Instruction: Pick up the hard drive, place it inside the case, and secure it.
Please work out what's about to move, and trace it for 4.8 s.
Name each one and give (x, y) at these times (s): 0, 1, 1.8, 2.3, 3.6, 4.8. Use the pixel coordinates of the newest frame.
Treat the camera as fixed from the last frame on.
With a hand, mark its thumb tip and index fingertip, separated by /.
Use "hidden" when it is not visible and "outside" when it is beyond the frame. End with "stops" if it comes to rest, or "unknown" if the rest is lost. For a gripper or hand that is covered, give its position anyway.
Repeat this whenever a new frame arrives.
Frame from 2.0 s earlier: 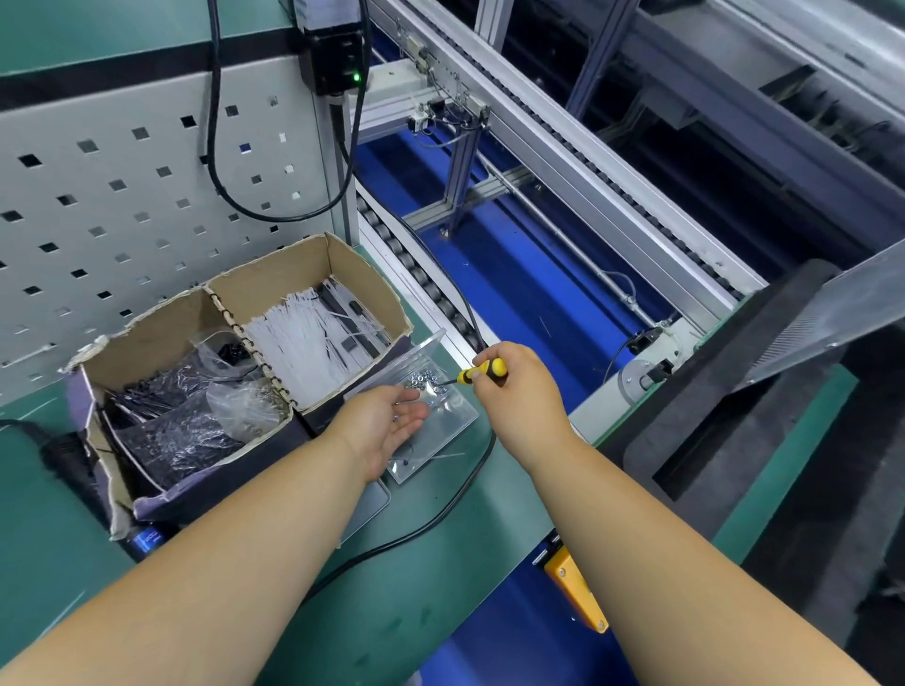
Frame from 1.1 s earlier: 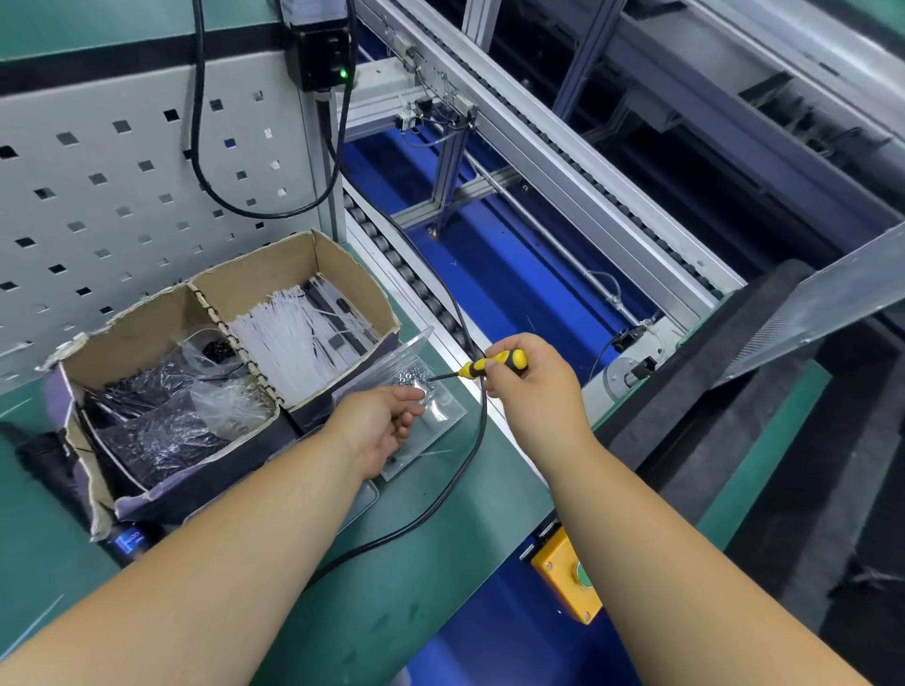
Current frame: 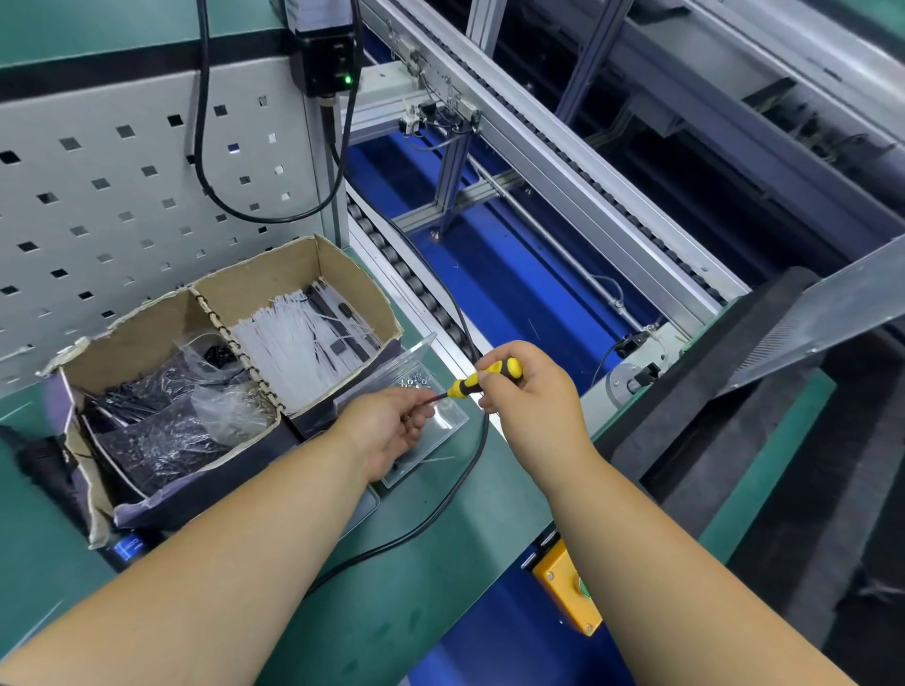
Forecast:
yellow and black screwdriver: (465, 386) (484, 377) (830, 562) outside outside outside
handful of small screws: (406, 421) (399, 422) (607, 508) outside hidden hidden
left hand: (415, 400)/(433, 394) (409, 403)/(424, 404) (620, 478)/(640, 496) outside outside outside
right hand: (489, 379)/(478, 371) (499, 371)/(494, 363) (877, 562)/(884, 567) outside unknown

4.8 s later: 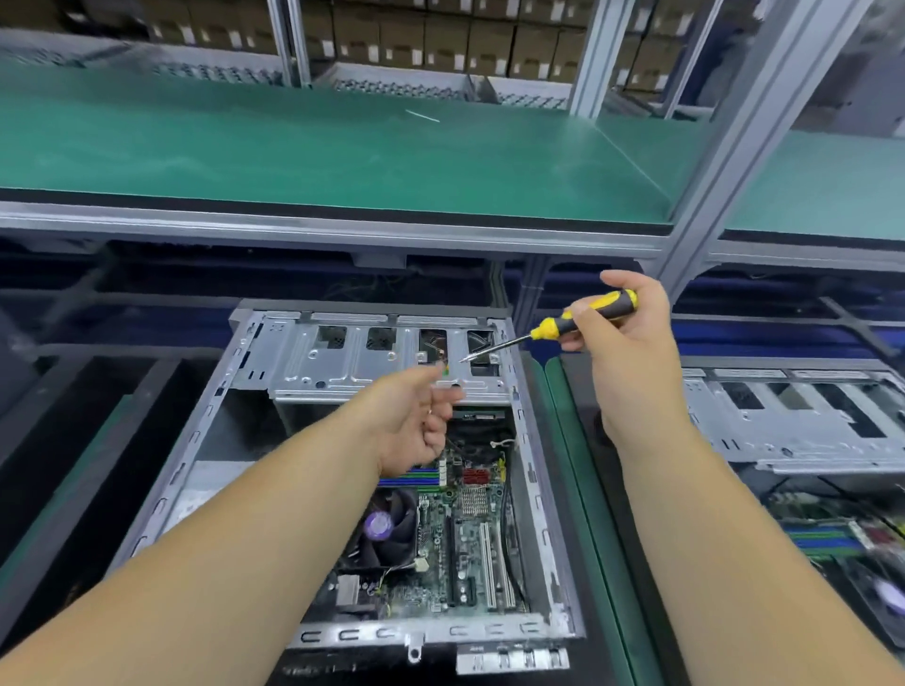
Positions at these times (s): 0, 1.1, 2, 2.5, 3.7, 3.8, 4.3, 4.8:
yellow and black screwdriver: (554, 327) (523, 308) (513, 306) stops
small silver screw: (465, 359) (488, 350) stops
left hand: (444, 369)/(464, 404) (448, 415)/(451, 434) stops
right hand: (579, 307)/(602, 274) (526, 290)/(532, 258) (499, 253)/(507, 255) (506, 256)/(510, 267) (497, 257)/(508, 237) (511, 262)/(505, 240) (499, 265)/(501, 235) (502, 256)/(508, 261)

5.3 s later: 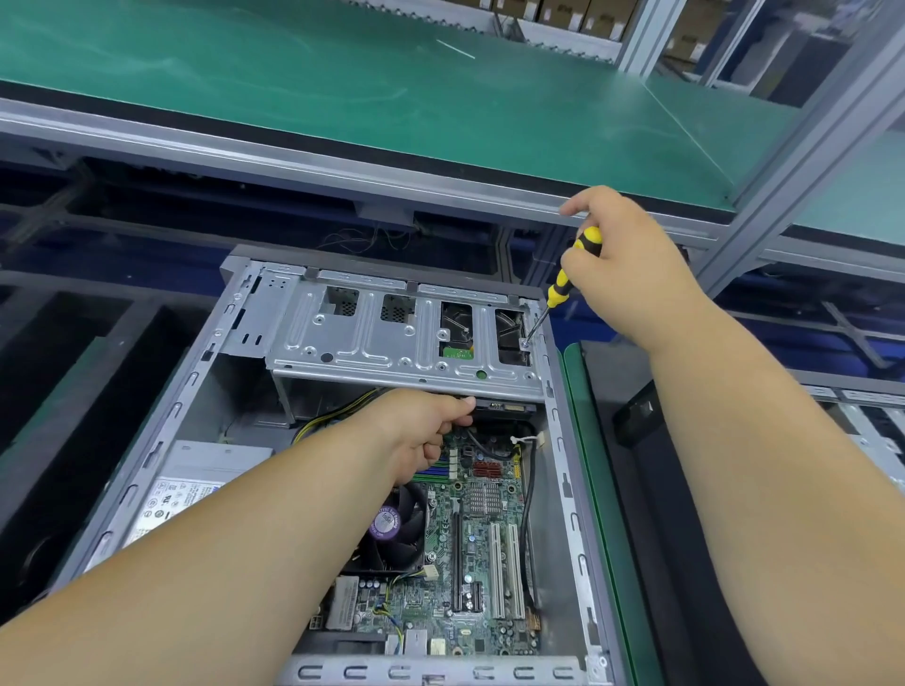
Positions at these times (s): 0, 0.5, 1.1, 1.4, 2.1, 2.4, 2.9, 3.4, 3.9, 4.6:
right hand: (573, 246)/(561, 212) (564, 250)/(558, 199) (568, 238)/(557, 223) (549, 232)/(585, 251) (559, 256)/(555, 234) (558, 237)/(567, 246) (570, 236)/(561, 216) (555, 226)/(566, 245) (582, 239)/(564, 245) (573, 238)/(560, 225)

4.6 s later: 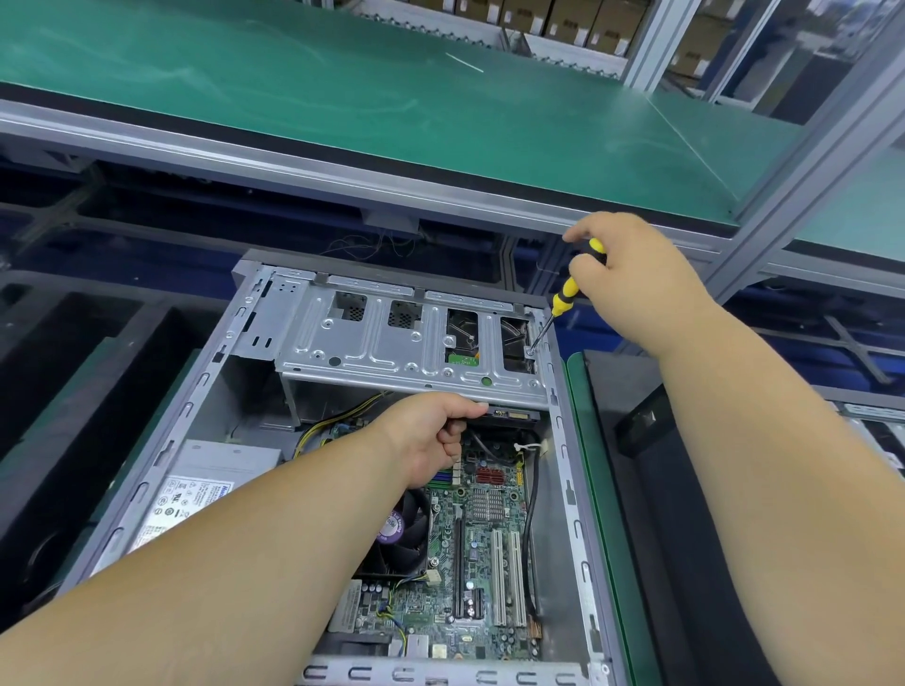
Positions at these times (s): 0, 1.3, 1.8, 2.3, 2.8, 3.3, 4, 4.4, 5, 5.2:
yellow and black screwdriver: (563, 301) (564, 302) (557, 300) (559, 296) (564, 296) (562, 299) (584, 313) (559, 319) (569, 313) (570, 311)
left hand: (484, 415)/(482, 414) (484, 414)/(480, 414) (484, 414)/(479, 414) (484, 415)/(480, 414) (484, 415)/(478, 415) (485, 415)/(480, 414) (482, 431)/(520, 422) (484, 379)/(491, 375) (482, 374)/(495, 369) (479, 370)/(493, 363)
right hand: (579, 249)/(566, 236) (578, 261)/(564, 256) (562, 258)/(586, 269) (569, 264)/(563, 241) (562, 268)/(576, 255) (563, 277)/(574, 273) (625, 274)/(619, 286) (593, 279)/(588, 290) (609, 268)/(602, 281) (613, 267)/(605, 278)

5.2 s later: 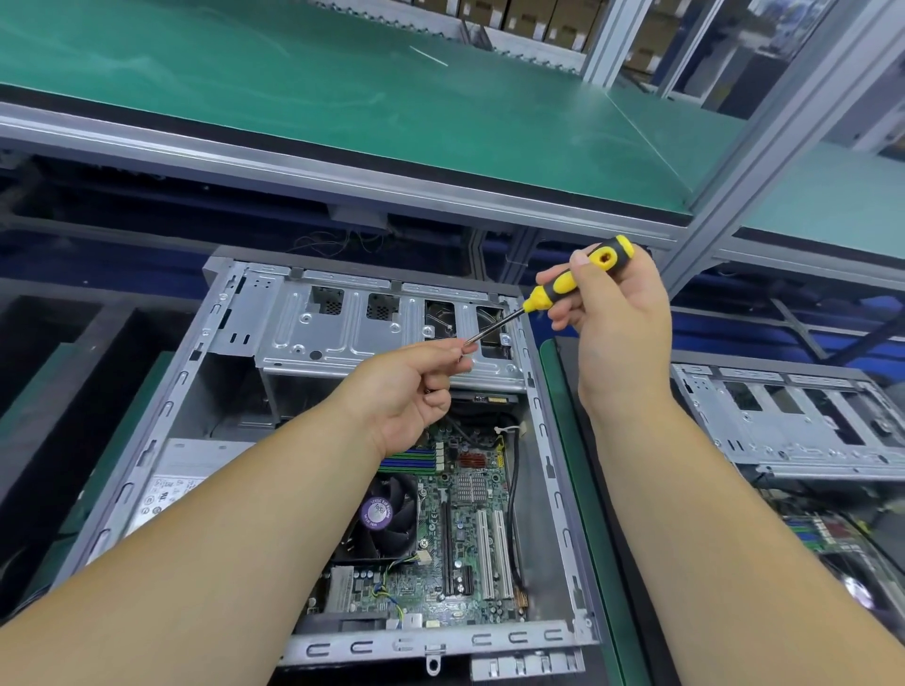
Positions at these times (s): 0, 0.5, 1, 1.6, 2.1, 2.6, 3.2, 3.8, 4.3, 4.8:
yellow and black screwdriver: (544, 296) (550, 294) (543, 300) (503, 268) (467, 271) (451, 268) stops
small silver screw: (467, 344) (466, 346) (461, 342) (444, 323) (424, 326) stops
left hand: (459, 357)/(473, 349) (461, 350)/(466, 348) (455, 348)/(458, 345) (469, 423)/(464, 431) (455, 375)/(447, 383) stops
right hand: (582, 252)/(576, 264) (587, 251)/(583, 258) (575, 286)/(571, 259) (525, 245)/(523, 229) (476, 243)/(479, 230) (448, 245)/(451, 225) (444, 203)/(465, 219) (431, 212)/(435, 190) (441, 204)/(441, 200) (446, 204)/(461, 231)

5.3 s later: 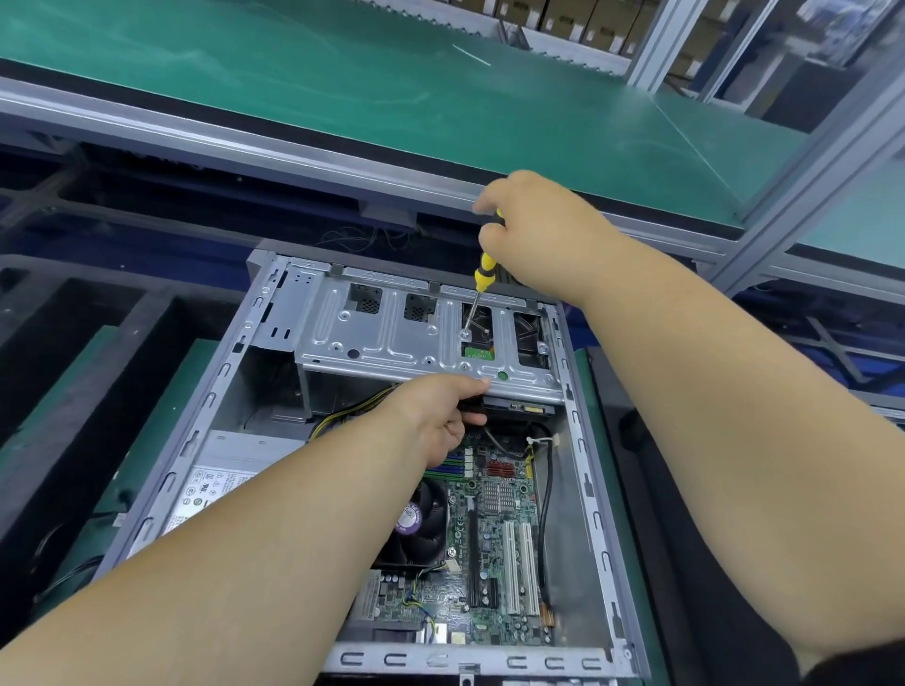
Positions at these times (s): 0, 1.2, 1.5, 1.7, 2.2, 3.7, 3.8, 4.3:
left hand: (490, 389)/(480, 389) (489, 390)/(478, 390) (490, 390)/(480, 391) (491, 389)/(481, 390) (491, 391)/(482, 388) (499, 404)/(488, 406) stops
right hand: (486, 220)/(480, 213) (501, 222)/(517, 224) (482, 214)/(522, 239) (492, 223)/(488, 204) (476, 224)/(508, 228) (494, 216)/(523, 246) (505, 224)/(509, 234) (487, 235)/(532, 241)

